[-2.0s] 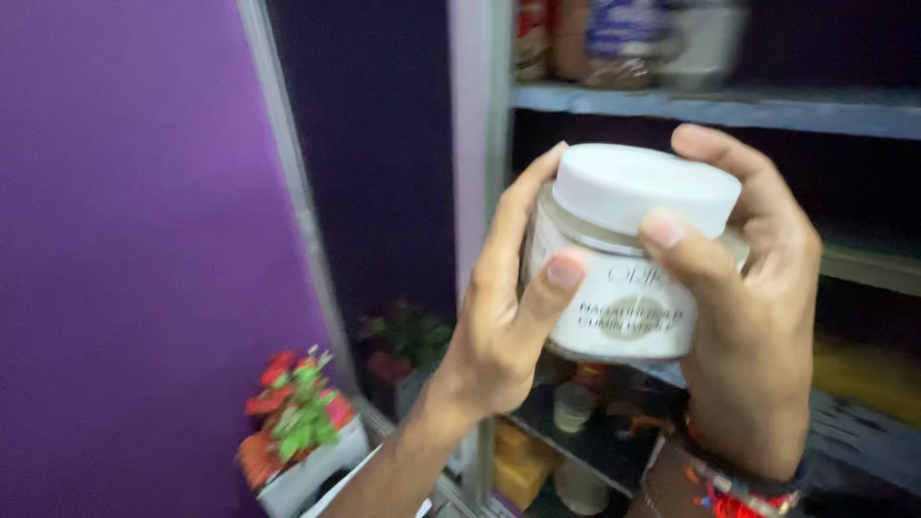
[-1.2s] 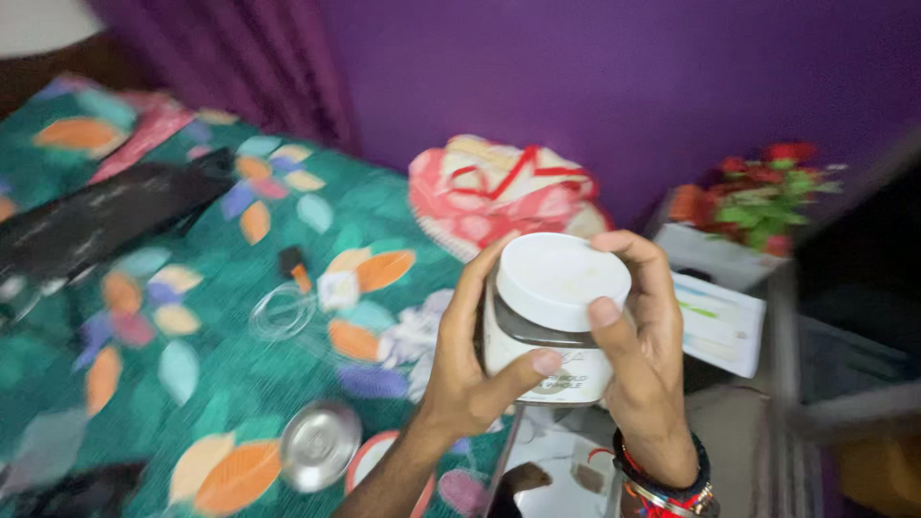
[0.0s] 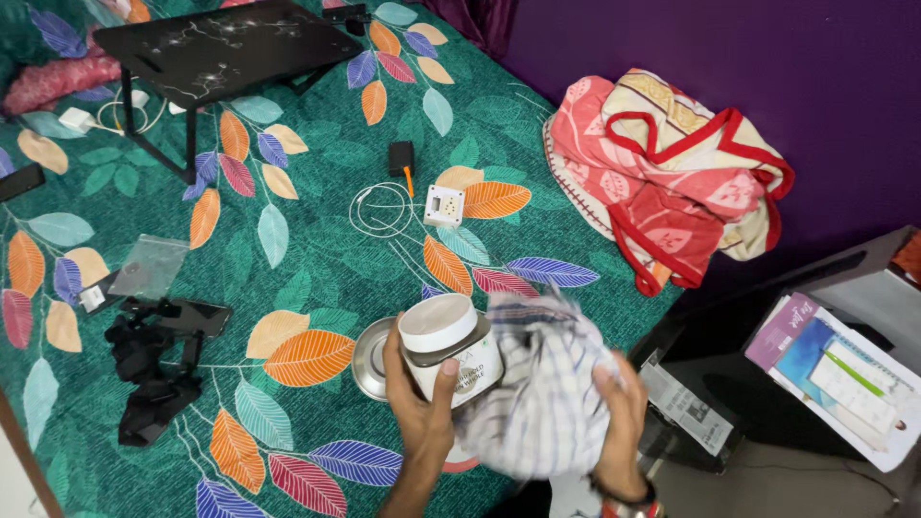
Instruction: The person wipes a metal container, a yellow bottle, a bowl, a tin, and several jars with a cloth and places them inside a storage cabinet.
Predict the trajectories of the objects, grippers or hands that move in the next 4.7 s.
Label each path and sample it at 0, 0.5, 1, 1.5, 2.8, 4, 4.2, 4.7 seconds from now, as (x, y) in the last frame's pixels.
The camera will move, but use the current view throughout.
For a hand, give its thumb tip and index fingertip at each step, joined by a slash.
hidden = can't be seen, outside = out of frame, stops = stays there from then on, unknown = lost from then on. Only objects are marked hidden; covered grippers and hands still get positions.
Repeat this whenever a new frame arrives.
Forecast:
white-lidded jar of cumin: (450, 353) (453, 358) (473, 363) (492, 384) (491, 363) (487, 358) (497, 380) (493, 357)
white and blue checked cloth: (540, 386) (503, 408) (512, 428) (573, 422) (564, 406) (535, 405) (569, 413) (540, 412)
left hand: (453, 360)/(403, 316) (471, 377)/(437, 334) (490, 385)/(438, 325) (475, 408)/(454, 329) (472, 383)/(469, 315) (510, 390)/(464, 311) (508, 412)/(471, 322) (508, 397)/(468, 308)
right hand: (596, 371)/(574, 361) (514, 379)/(523, 336) (540, 401)/(548, 363) (531, 411)/(542, 351) (550, 350)/(535, 307) (559, 381)/(543, 343) (562, 350)/(545, 312) (571, 374)/(543, 347)

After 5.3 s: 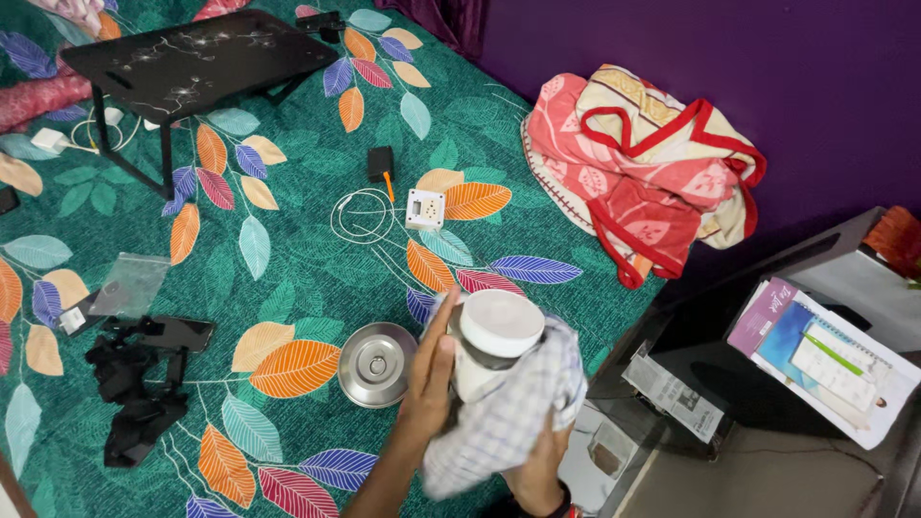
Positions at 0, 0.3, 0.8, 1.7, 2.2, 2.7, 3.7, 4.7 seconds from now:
white-lidded jar of cumin: (494, 342) (462, 349) (458, 349) (466, 379) (490, 384) (475, 381) hidden (480, 367)
white and blue checked cloth: (515, 410) (511, 386) (499, 413) (509, 433) (535, 438) (534, 404) (497, 379) (519, 418)
left hand: (449, 347)/(452, 299) (481, 387)/(447, 318) (473, 380)/(436, 317) (467, 411)/(449, 339) (469, 400)/(463, 337) (505, 433)/(467, 344) (518, 434)/(477, 356) (506, 403)/(457, 331)
right hand: (510, 406)/(535, 368) (537, 361)/(521, 328) (534, 363)/(511, 333) (543, 405)/(523, 373) (540, 418)/(538, 385) (546, 402)/(539, 362) (494, 435)/(483, 372) (501, 387)/(507, 327)

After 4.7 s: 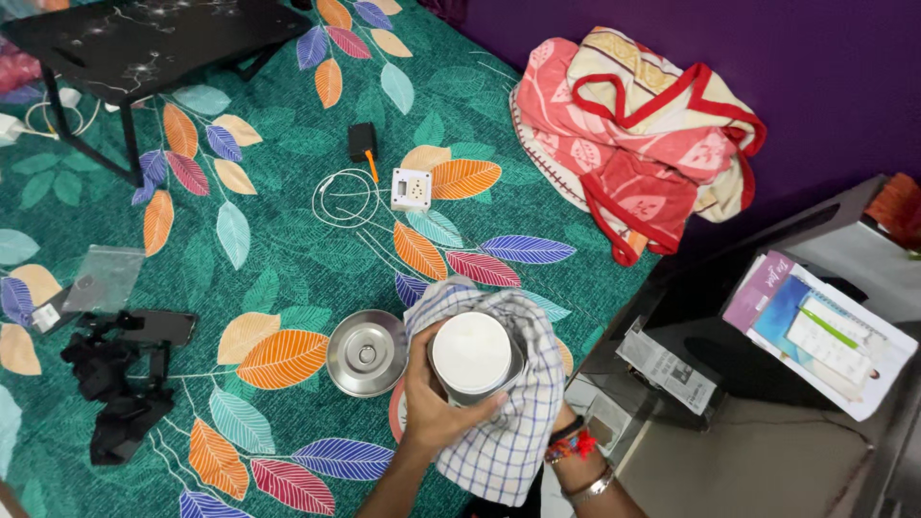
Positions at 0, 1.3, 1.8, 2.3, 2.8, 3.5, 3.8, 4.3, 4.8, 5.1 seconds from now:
white-lidded jar of cumin: (475, 360) (444, 306) (447, 311) (415, 319) stops
white and blue checked cloth: (515, 410) (514, 247) stops
left hand: (503, 397)/(451, 322) (461, 322)/(425, 280) (465, 331)/(423, 288) (455, 319)/(495, 306) (754, 303)/(889, 317) unknown
right hand: (497, 380)/(503, 316) (502, 323)/(517, 296) (474, 338)/(481, 315) (559, 338)/(556, 324) outside unknown

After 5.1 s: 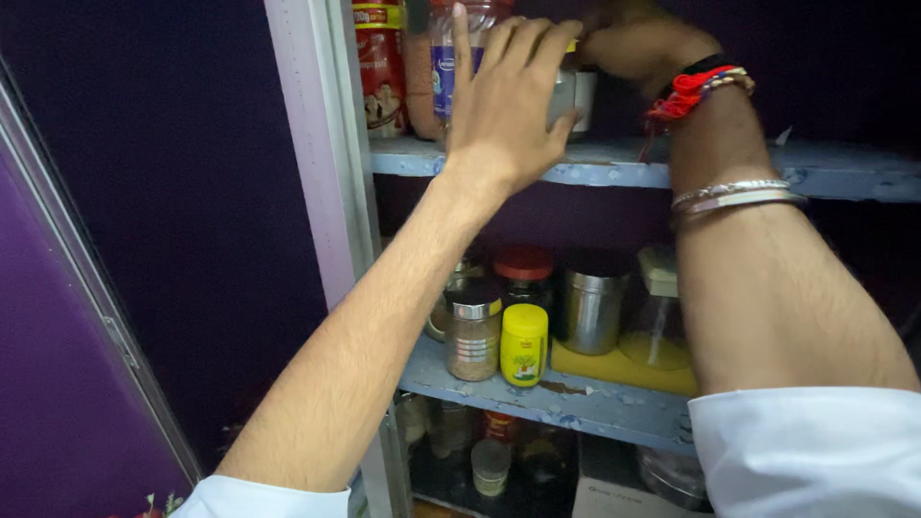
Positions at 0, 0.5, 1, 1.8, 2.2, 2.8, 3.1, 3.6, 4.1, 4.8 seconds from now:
white-lidded jar with gold logo: (581, 101) (663, 44) (629, 118) outside outside hidden hidden hidden hidden hidden
left hand: (567, 119)/(566, 24) (565, 102)/(556, 3) (576, 166)/(514, 37) outside/(149, 517) unknown
right hand: (560, 49)/(548, 30) outside (675, 21)/outside (373, 481)/(304, 430) outside unknown

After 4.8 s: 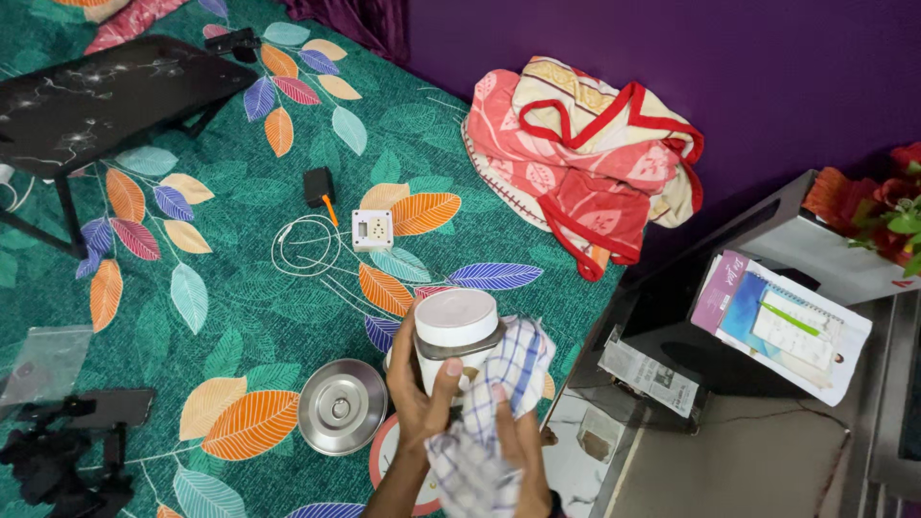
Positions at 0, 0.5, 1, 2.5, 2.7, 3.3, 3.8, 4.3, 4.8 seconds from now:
white-lidded jar with gold logo: (459, 342) (456, 355) (467, 360) (500, 356) (504, 360) (497, 365) (482, 353) (494, 363) (501, 362)
white and blue checked cloth: (492, 414) (529, 388) (530, 412) (569, 425) (604, 424) (595, 419) (546, 434) (589, 434) (582, 432)
left hand: (457, 361)/(421, 303) (431, 370)/(427, 310) (442, 374)/(441, 310) (516, 378)/(493, 306) (509, 374)/(486, 302) (500, 391)/(489, 313) (488, 380)/(480, 309) (491, 386)/(482, 306) (497, 404)/(502, 322)
right hand: (502, 398)/(493, 367) (538, 351)/(506, 336) (531, 352)/(500, 339) (576, 375)/(543, 357) (567, 365)/(528, 351) (567, 338)/(525, 327) (538, 382)/(513, 367) (557, 374)/(516, 357) (560, 358)/(523, 342)

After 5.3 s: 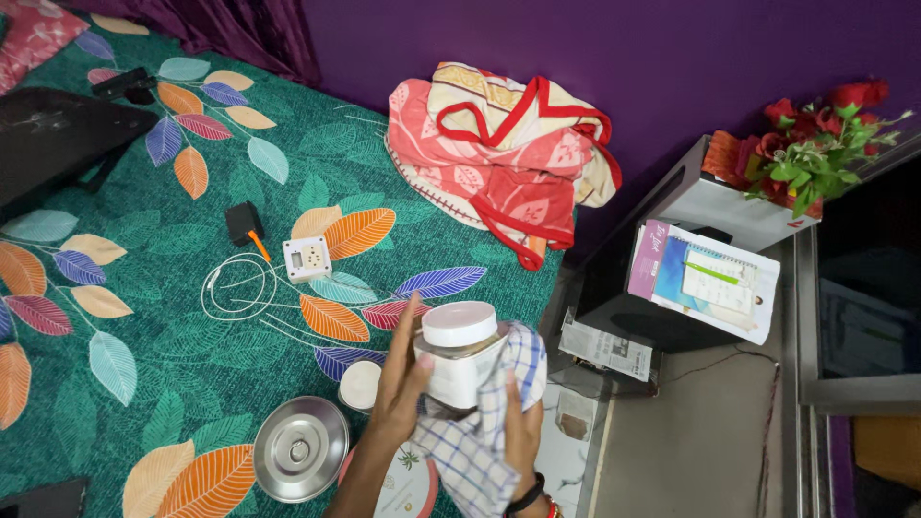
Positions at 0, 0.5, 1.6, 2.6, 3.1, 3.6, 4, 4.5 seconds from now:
white-lidded jar with gold logo: (460, 354) (443, 365) (435, 360) (438, 371) (438, 372) (438, 377) (437, 381) (438, 366)
white and blue checked cloth: (486, 424) (499, 405) (462, 422) (486, 408) (474, 418) (455, 385) (484, 402) (483, 435)
left hand: (429, 359)/(412, 301) (448, 387)/(423, 320) (453, 380)/(421, 319) (450, 398)/(417, 329) (459, 399)/(437, 337) (478, 417)/(387, 319) (469, 416)/(393, 324) (473, 396)/(423, 354)
right hand: (483, 399)/(506, 365) (475, 380)/(483, 324) (493, 383)/(473, 384) (510, 352)/(494, 341) (496, 384)/(481, 382) (447, 408)/(440, 368) (480, 354)/(456, 344) (484, 398)/(454, 391)

